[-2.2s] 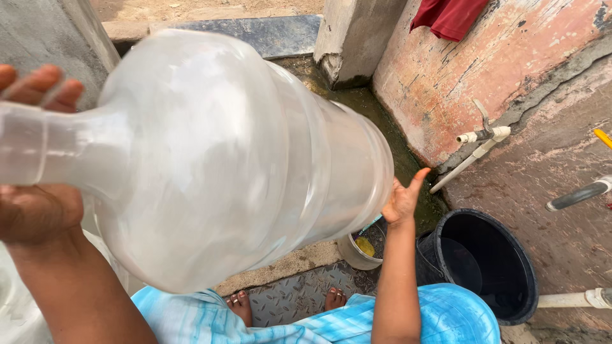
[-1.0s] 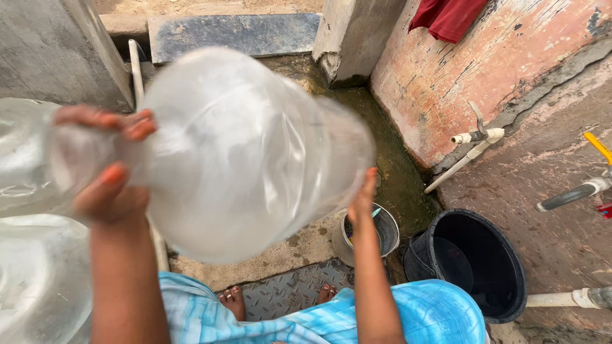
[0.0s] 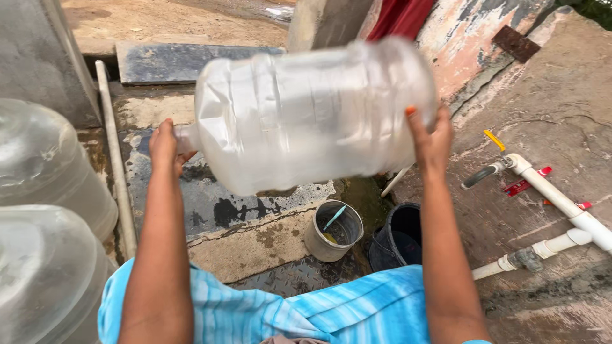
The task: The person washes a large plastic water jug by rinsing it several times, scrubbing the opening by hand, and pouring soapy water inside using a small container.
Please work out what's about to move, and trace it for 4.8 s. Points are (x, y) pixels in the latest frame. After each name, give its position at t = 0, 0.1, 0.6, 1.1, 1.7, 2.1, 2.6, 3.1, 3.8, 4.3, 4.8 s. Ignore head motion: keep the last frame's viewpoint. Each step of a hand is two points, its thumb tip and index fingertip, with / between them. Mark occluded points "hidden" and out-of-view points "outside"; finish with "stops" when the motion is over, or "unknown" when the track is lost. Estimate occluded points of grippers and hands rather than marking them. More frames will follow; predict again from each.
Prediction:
large clear plastic water jug: (311, 117) (300, 159) (322, 103) (294, 183) (315, 112) (281, 188) (310, 115) (279, 190) (296, 119) (292, 98) (298, 119)
left hand: (170, 126)/(175, 132) (173, 139)/(177, 147) (163, 98)/(173, 100) (187, 145)/(191, 167) (155, 104)/(160, 121) (178, 150)/(175, 172) (147, 107)/(150, 112) (179, 153)/(174, 174) (160, 112)/(165, 126) (155, 103)/(148, 98) (163, 107)/(164, 122)
right hand: (407, 114)/(426, 107) (383, 145)/(394, 151) (431, 150)/(428, 135) (372, 162)/(372, 178) (420, 142)/(399, 129) (354, 157)/(354, 171) (420, 140)/(386, 125) (356, 158)/(355, 168) (408, 145)/(397, 134) (412, 142)/(397, 131) (413, 144)/(391, 132)

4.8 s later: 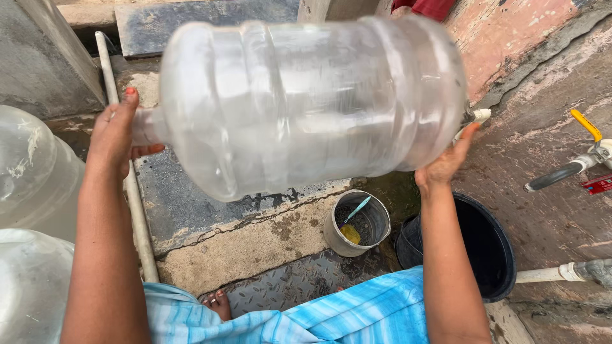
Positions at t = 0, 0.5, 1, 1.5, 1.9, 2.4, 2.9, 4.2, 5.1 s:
large clear plastic water jug: (306, 105) (283, 105) (290, 112) (290, 98) (312, 99) (289, 157) (290, 103) (288, 171) (297, 127)
left hand: (132, 98)/(138, 116) (109, 107)/(110, 105) (130, 107)/(137, 125) (114, 107)/(110, 108) (124, 107)/(129, 112) (160, 140)/(159, 148) (91, 99)/(116, 116) (153, 129)/(161, 155) (126, 104)/(149, 131)
right hand: (465, 135)/(432, 115) (422, 141)/(415, 125) (441, 135)/(425, 119) (438, 132)/(419, 114) (469, 138)/(446, 110) (395, 146)/(395, 146) (441, 141)/(423, 119) (398, 141)/(387, 149) (439, 132)/(420, 124)

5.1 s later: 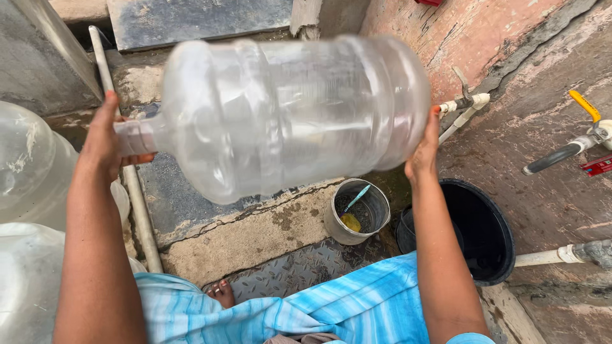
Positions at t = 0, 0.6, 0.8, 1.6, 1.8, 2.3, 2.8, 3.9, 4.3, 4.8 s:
large clear plastic water jug: (289, 117) (279, 77) (305, 104) (274, 88) (310, 81) (287, 159) (325, 81) (298, 97) (285, 147) (303, 61)
left hand: (113, 100)/(139, 127) (63, 101)/(61, 85) (71, 95)/(75, 100) (96, 107)/(93, 108) (87, 102)/(90, 108) (159, 134)/(157, 156) (78, 91)/(83, 89) (52, 93)/(57, 95) (125, 121)/(143, 148) (36, 100)/(42, 81)
right hand: (433, 116)/(415, 109) (473, 114)/(446, 98) (450, 125)/(417, 109) (420, 122)/(412, 108) (464, 119)/(429, 89) (398, 127)/(388, 134) (473, 124)/(442, 105) (474, 130)/(429, 98) (416, 124)/(401, 118) (490, 115)/(452, 82)

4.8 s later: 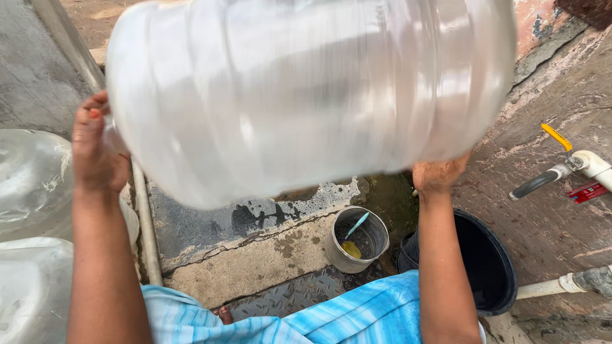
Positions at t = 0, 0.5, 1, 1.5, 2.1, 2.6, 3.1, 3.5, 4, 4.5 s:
large clear plastic water jug: (308, 94) (297, 154) (288, 92) (294, 119) (276, 169) (258, 157) (293, 172) (286, 109) (305, 151) (308, 92)
left hand: (98, 121)/(103, 107) (159, 136)/(170, 161) (111, 131)/(113, 117) (139, 122)/(152, 131) (220, 167)/(216, 150) (230, 118)/(230, 112) (171, 147)/(175, 168) (142, 140)/(152, 138) (169, 144)/(182, 166) (118, 124)/(129, 112)
right hand: (467, 139)/(435, 112) (423, 140)/(405, 134) (464, 136)/(431, 112) (434, 135)/(416, 120) (414, 129)/(405, 133) (342, 173)/(344, 181) (383, 153)/(384, 159) (409, 143)/(407, 114) (424, 140)/(414, 135) (465, 148)/(437, 119)

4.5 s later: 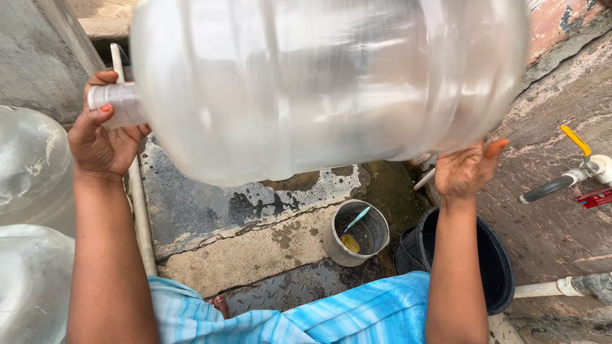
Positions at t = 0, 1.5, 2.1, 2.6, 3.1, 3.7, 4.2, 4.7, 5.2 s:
large clear plastic water jug: (323, 81) (304, 141) (323, 96) (301, 168) (298, 94) (295, 170) (325, 87) (307, 161) (319, 82)
left hand: (111, 103)/(124, 90) (163, 121)/(179, 147) (142, 99)/(139, 90) (174, 128)/(181, 156) (105, 100)/(109, 87) (167, 146)/(171, 165) (129, 113)/(124, 101) (168, 133)/(181, 154) (130, 107)/(126, 97)
right hand: (487, 152)/(457, 119) (431, 141)/(416, 136) (486, 150)/(444, 120) (410, 144)/(399, 148) (469, 137)/(434, 110) (402, 145)/(391, 147) (464, 143)/(447, 137) (419, 143)/(412, 141) (472, 139)/(446, 118)

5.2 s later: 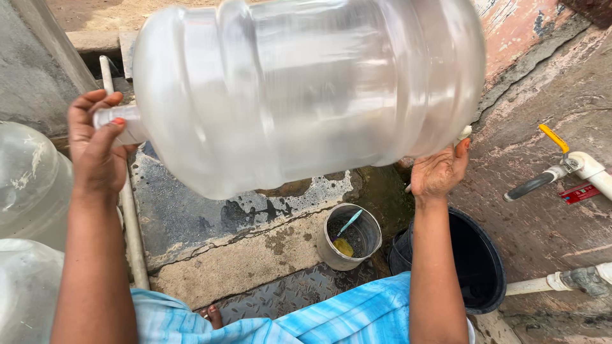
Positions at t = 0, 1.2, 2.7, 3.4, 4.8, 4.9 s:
large clear plastic water jug: (304, 92) (317, 119) (254, 133) (211, 199) (251, 182) (259, 146)
left hand: (118, 121)/(114, 111) (128, 106)/(127, 106) (73, 107)/(61, 84) (266, 157)/(257, 135) (160, 140)/(138, 133) (136, 142)/(126, 109)
right hand: (456, 143)/(431, 123) (453, 152)/(417, 126) (398, 151)/(374, 149) (270, 196)/(285, 159) (373, 177)/(364, 194) (386, 160)/(374, 165)

